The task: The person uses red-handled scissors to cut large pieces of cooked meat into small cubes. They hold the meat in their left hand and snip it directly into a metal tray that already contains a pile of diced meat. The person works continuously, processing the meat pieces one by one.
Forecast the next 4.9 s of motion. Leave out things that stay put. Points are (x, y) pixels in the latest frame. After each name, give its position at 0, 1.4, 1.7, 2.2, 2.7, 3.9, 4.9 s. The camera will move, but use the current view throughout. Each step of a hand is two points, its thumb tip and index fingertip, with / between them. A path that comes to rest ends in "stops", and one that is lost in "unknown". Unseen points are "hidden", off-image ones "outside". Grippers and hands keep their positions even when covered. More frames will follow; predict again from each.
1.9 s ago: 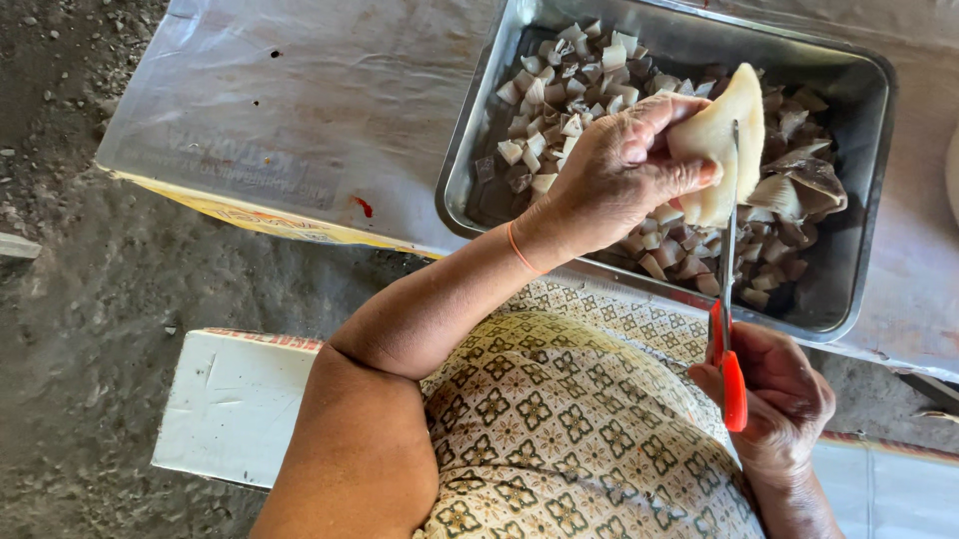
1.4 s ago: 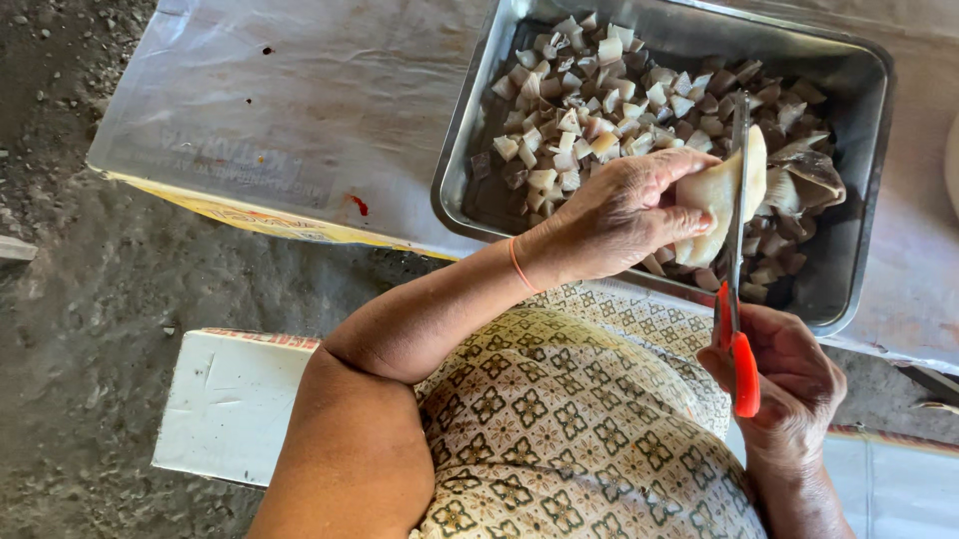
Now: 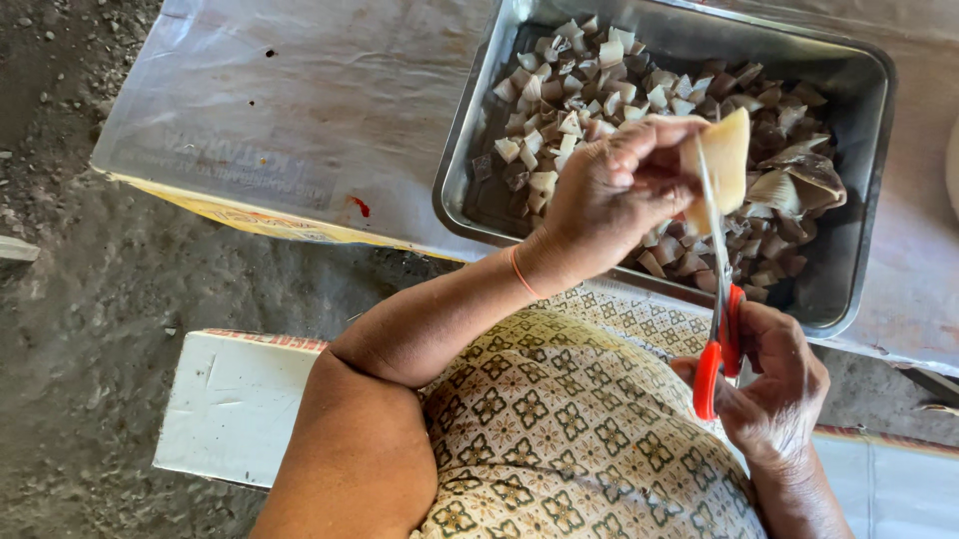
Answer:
red-handled scissors: (721, 287) (708, 286) (726, 276) (700, 286) (727, 270) (716, 280) (800, 281)
pale yellow meat slab: (716, 168) (666, 193) (643, 162) (657, 178) (637, 157) (642, 156) hidden
left hand: (693, 185)/(709, 141) (649, 209)/(672, 190) (633, 171)/(651, 158) (642, 184)/(653, 170) (618, 161)/(637, 143) (626, 158)/(648, 140) (673, 194)/(676, 157)
right hand: (675, 362)/(731, 307) (673, 361)/(734, 300) (699, 346)/(747, 315) (669, 355)/(715, 302) (696, 344)/(741, 310) (679, 360)/(746, 310) (752, 353)/(795, 330)

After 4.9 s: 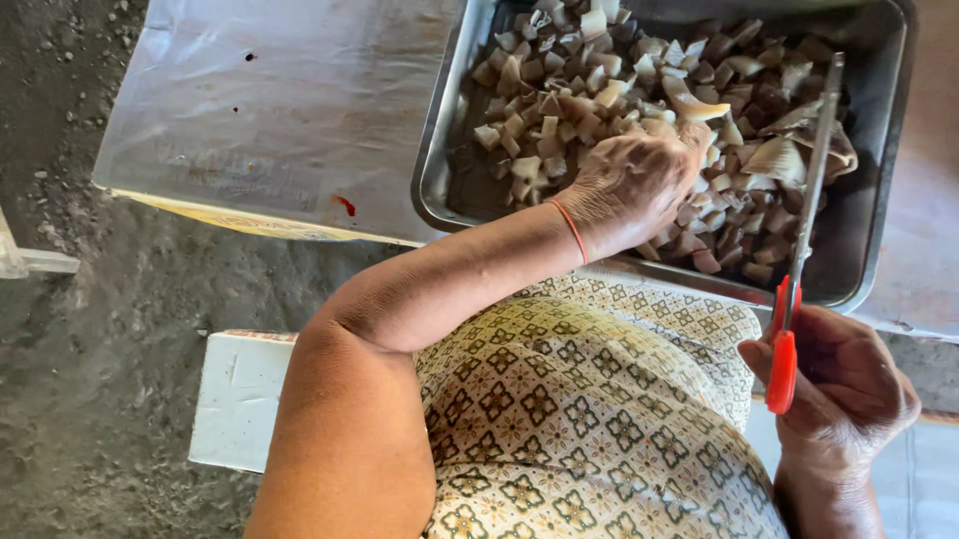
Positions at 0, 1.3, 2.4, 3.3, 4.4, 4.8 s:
red-handled scissors: (799, 264) (732, 261) (716, 272) (717, 272) (727, 274) (703, 270)
straight yellowish meat strip: hidden (637, 143) (648, 148) (651, 151) (625, 134) (655, 167)
left hand: (667, 176)/(668, 138) (617, 146)/(648, 154) (633, 156)/(661, 160) (635, 167)/(648, 155) (616, 150)/(631, 132) (634, 174)/(646, 175)
right hand: (748, 341)/(795, 315) (698, 343)/(751, 308) (690, 344)/(748, 306) (696, 346)/(754, 310) (694, 354)/(756, 306) (679, 350)/(740, 305)

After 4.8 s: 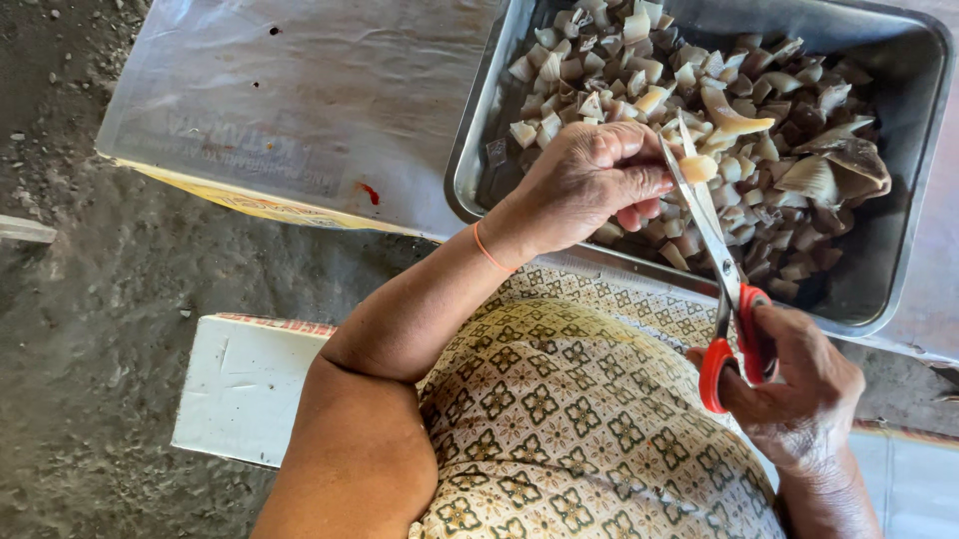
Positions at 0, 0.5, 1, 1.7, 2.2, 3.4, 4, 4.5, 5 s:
red-handled scissors: (727, 275) (819, 285) (849, 296) (834, 293) (754, 302) (760, 305) (749, 299) (739, 305) (768, 302)
curved pale meat strip: (731, 117) (731, 117) (749, 122) (806, 85) (740, 175) (715, 164) (712, 169) (717, 185) (691, 155)
left hand: (670, 175)/(681, 176) (691, 90)/(700, 99) (734, 79)/(727, 105) (750, 90)/(767, 91) (695, 166)/(731, 164) (693, 163)/(709, 151) (691, 171)/(710, 148) (701, 192)/(716, 174) (675, 156)/(705, 134)
right hand: (697, 354)/(764, 312) (777, 362)/(814, 340) (800, 376)/(836, 343) (789, 374)/(826, 328) (744, 394)/(752, 332) (737, 394)/(762, 334) (729, 377)/(765, 334) (716, 391)/(746, 332) (738, 381)/(768, 340)

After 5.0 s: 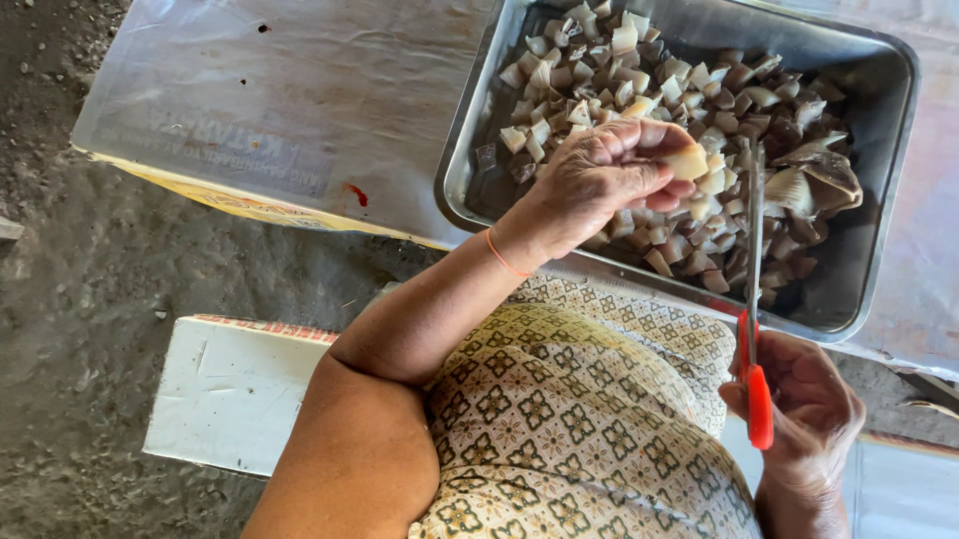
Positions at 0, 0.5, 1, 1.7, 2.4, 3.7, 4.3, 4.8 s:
red-handled scissors: (752, 305) (722, 306) (852, 296) (904, 307) (924, 324) (776, 313) (782, 300) (772, 294)
curved pale meat strip: (686, 162) (709, 195) hidden hidden hidden hidden hidden hidden
short pale meat strip: hidden hidden hidden hidden hidden (785, 165) (740, 169) (770, 179)
large brown folded meat piece: (815, 177) (815, 177) (815, 177) (815, 177) (778, 58) (590, 120) stops
left hand: (667, 163)/(696, 142) (685, 188)/(698, 177) (606, 171)/(620, 83) (709, 110)/(730, 105) (707, 50)/(719, 72) (766, 169)/(777, 168) (732, 162)/(746, 168) (736, 183)/(734, 196)
right hand: (725, 382)/(753, 343) (688, 383)/(739, 330) (791, 371)/(817, 345) (849, 379)/(859, 351) (867, 393)/(880, 362) (734, 378)/(788, 331) (749, 369)/(780, 333) (740, 364)/(774, 339)

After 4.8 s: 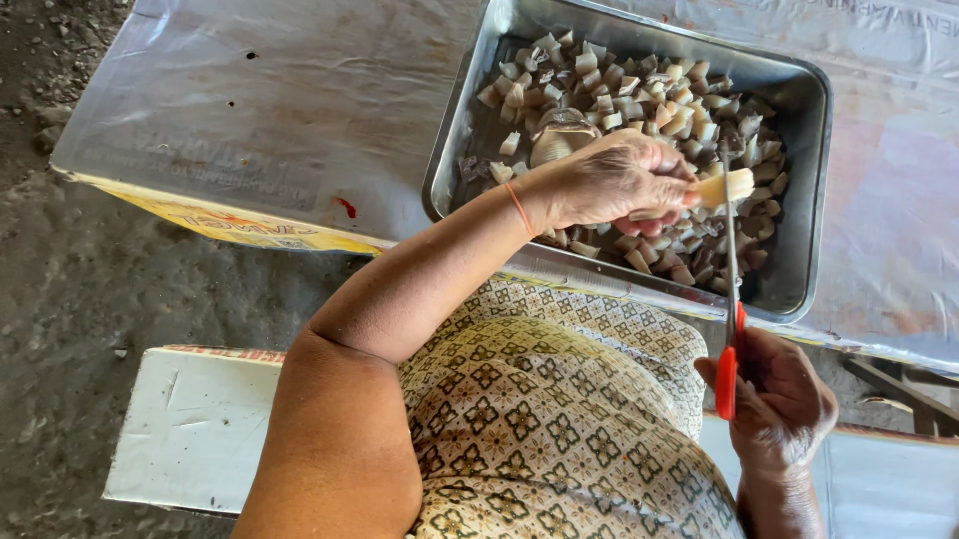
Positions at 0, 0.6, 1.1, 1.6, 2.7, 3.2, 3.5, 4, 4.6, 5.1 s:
red-handled scissors: (733, 293) (731, 301) (741, 293) (720, 298) (731, 305) (704, 303) (757, 302) (821, 302) (735, 306) (729, 287)
short pale meat strip: (721, 187) (706, 183) (685, 186) (704, 199) (687, 189) (698, 197) hidden hidden hidden hidden
large brown folded meat piece: (563, 138) (563, 138) (563, 138) (563, 138) (563, 138) (563, 138) (563, 138) (573, 135) (626, 65) (693, 109)
left hand: (692, 192)/(691, 204) (685, 188)/(697, 194) (670, 189)/(704, 184) (686, 195)/(700, 192) (669, 189)/(688, 170) (677, 195)/(675, 138) (708, 122)/(735, 116) (567, 114)/(576, 117) (607, 69)/(614, 84) (679, 120)/(685, 133)
right hand: (710, 361)/(738, 336) (705, 368)/(737, 332) (715, 361)/(747, 339) (687, 375)/(735, 339) (709, 371)/(740, 345) (674, 376)/(723, 343) (737, 381)/(747, 353) (799, 400)/(791, 363) (685, 378)/(756, 331) (680, 362)/(755, 318)

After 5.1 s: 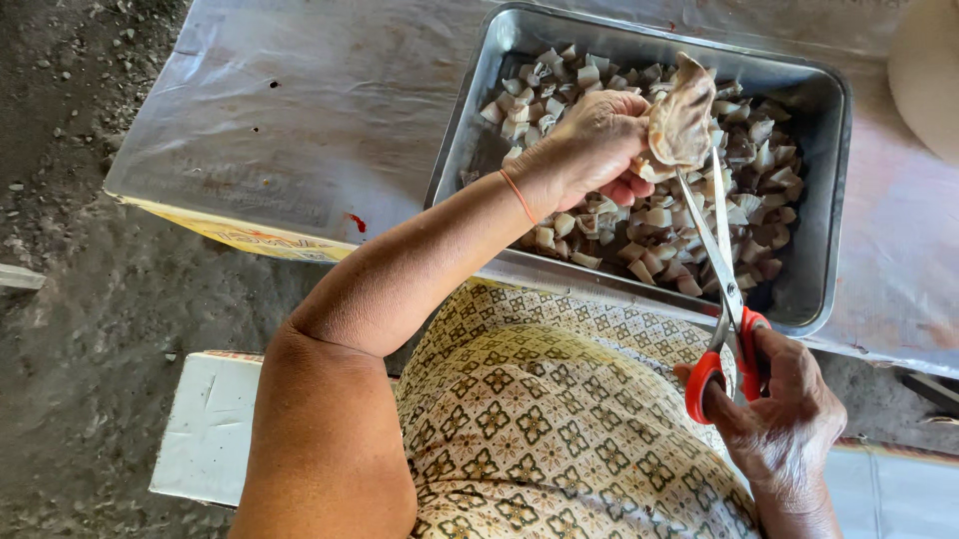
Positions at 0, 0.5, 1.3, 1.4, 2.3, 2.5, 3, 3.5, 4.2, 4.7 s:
red-handled scissors: (730, 296) (725, 277) (719, 272) (721, 274) (698, 317) (692, 313) (698, 310) (705, 310) (700, 268) (730, 209)
large brown folded meat piece: (679, 120) (705, 190) (683, 208) (659, 200) (645, 143) (665, 175) (676, 199) (690, 219) (687, 206) (702, 190)
left hand: (669, 131)/(677, 144) (688, 191)/(700, 195) (670, 199)/(659, 208) (655, 191)/(648, 202) (639, 132)/(635, 114) (662, 166)/(657, 156) (661, 185)/(678, 169) (679, 209)/(693, 192) (676, 196)/(684, 186) (711, 177)/(724, 167)
right hand: (681, 373)/(758, 328) (683, 345)/(738, 306) (730, 348)/(728, 326) (743, 349)/(732, 332) (662, 397)/(708, 339) (658, 386)/(700, 329) (663, 381)/(706, 328) (665, 383)/(707, 335) (678, 340)/(705, 301) (693, 287)/(724, 263)

